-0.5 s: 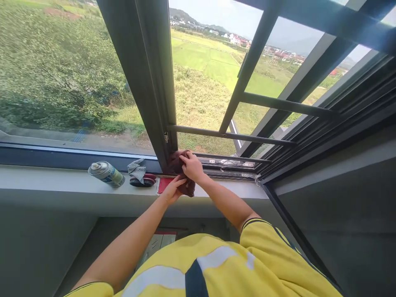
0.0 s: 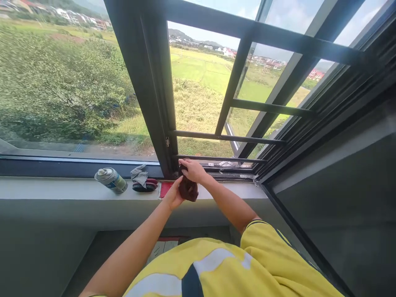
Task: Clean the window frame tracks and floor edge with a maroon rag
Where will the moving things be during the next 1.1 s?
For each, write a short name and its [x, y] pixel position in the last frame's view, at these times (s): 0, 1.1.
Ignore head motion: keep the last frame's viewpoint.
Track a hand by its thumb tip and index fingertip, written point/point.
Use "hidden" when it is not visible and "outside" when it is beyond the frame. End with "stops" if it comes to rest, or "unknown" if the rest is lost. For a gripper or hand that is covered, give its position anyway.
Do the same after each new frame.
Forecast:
maroon rag: [188, 186] [179, 195]
left hand: [184, 176]/[187, 174] [175, 187]/[177, 181]
right hand: [183, 168]/[178, 161] [221, 137]/[219, 138]

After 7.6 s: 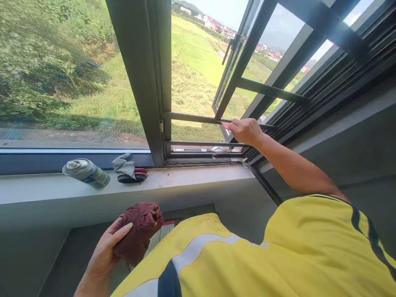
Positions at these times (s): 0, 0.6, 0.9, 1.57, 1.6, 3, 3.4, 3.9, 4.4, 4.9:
maroon rag: [139, 229] [138, 230] [137, 230] [135, 233] [135, 233] [181, 206] [178, 206] [175, 212] [177, 211] [168, 213]
red scraper with metal blade: [228, 126] [227, 125] [226, 124] [233, 120] [233, 119] [171, 179] [175, 178] [172, 182] [176, 182] [164, 185]
left hand: [137, 223]/[135, 209] [134, 224]/[131, 211] [133, 224]/[132, 210] [131, 226]/[129, 214] [132, 226]/[129, 214] [167, 182]/[175, 177] [173, 182]/[173, 174] [172, 187]/[173, 181] [171, 189]/[173, 186] [161, 191]/[164, 186]
right hand: [231, 127]/[232, 129] [231, 127]/[233, 130] [231, 127]/[233, 129] [232, 121]/[235, 123] [233, 121]/[235, 123] [176, 184]/[169, 185] [221, 123]/[219, 125] [217, 122]/[219, 122] [209, 117]/[211, 121] [220, 125]/[219, 121]

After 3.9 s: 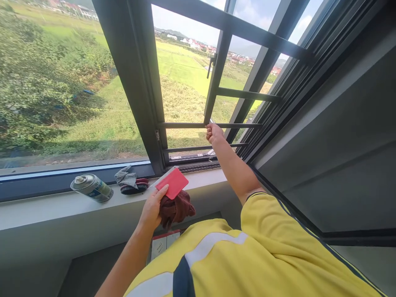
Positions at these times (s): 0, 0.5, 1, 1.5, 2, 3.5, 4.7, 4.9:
maroon rag: [176, 209] [178, 209] [170, 212] [169, 212] [168, 214] [167, 216] [178, 193] [192, 185]
red scraper with metal blade: [171, 182] [175, 183] [164, 187] [163, 187] [163, 188] [161, 189] [177, 172] [193, 161]
left hand: [171, 186]/[172, 182] [171, 189]/[173, 187] [162, 192]/[164, 188] [161, 192]/[163, 190] [161, 193]/[163, 190] [159, 195]/[162, 191] [176, 173]/[176, 170] [190, 167]/[191, 170]
right hand: [206, 126]/[208, 126] [198, 122]/[200, 125] [209, 128]/[208, 125] [208, 125]/[208, 127] [215, 125]/[214, 128] [213, 127]/[211, 126] [196, 166]/[188, 167] [199, 160]/[196, 166]

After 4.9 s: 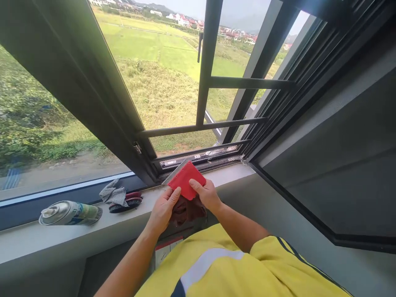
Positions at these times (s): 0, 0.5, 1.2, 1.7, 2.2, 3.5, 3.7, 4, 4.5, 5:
maroon rag: [187, 213] [187, 203] [186, 203] [186, 202] [186, 201] [189, 199] [190, 199] [193, 198] [203, 189] [204, 200]
red scraper with metal blade: [186, 180] [207, 143] [219, 123] [218, 118] [218, 118] [218, 117] [219, 118] [221, 133] [189, 163] [220, 118]
left hand: [182, 190]/[185, 189] [187, 191]/[181, 199] [183, 193]/[180, 200] [184, 191]/[180, 199] [185, 190]/[181, 197] [187, 188]/[184, 194] [189, 188]/[184, 195] [192, 187]/[190, 189] [190, 170]/[191, 163] [204, 183]/[203, 188]
right hand: [192, 179]/[191, 185] [210, 141]/[209, 145] [219, 127]/[217, 122] [219, 122]/[216, 118] [219, 122]/[216, 118] [221, 122]/[218, 119] [220, 123]/[218, 119] [217, 137]/[211, 134] [203, 166]/[202, 150] [226, 128]/[228, 122]

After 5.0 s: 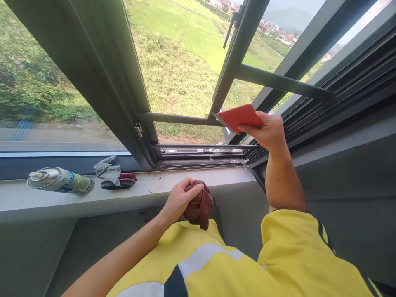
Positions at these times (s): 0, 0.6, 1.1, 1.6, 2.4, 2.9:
maroon rag: [199, 204] [196, 205] [194, 205] [192, 207] [185, 209] [212, 148]
red scraper with metal blade: [238, 118] [231, 119] [231, 118] [232, 118] [236, 120] [276, 119]
left hand: [203, 186]/[200, 190] [202, 187]/[198, 191] [199, 185]/[195, 191] [196, 188]/[192, 192] [190, 188]/[187, 193] [225, 132]/[223, 126]
right hand: [242, 131]/[245, 124] [234, 120]/[239, 124] [236, 117]/[240, 122] [232, 121]/[241, 122] [236, 123]/[244, 124] [266, 129]/[274, 119]

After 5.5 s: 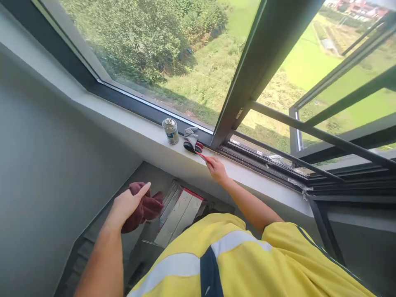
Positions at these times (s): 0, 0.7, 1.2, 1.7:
maroon rag: [142, 207] [173, 198] [184, 193] [213, 185]
red scraper with metal blade: [205, 158] [271, 170] [281, 166] [209, 164]
left hand: [150, 182]/[144, 193] [175, 183]/[171, 185] [191, 179]/[186, 178] [212, 169]/[209, 167]
right hand: [209, 162]/[204, 158] [274, 173]/[272, 171] [286, 170]/[283, 169] [249, 167]/[244, 163]

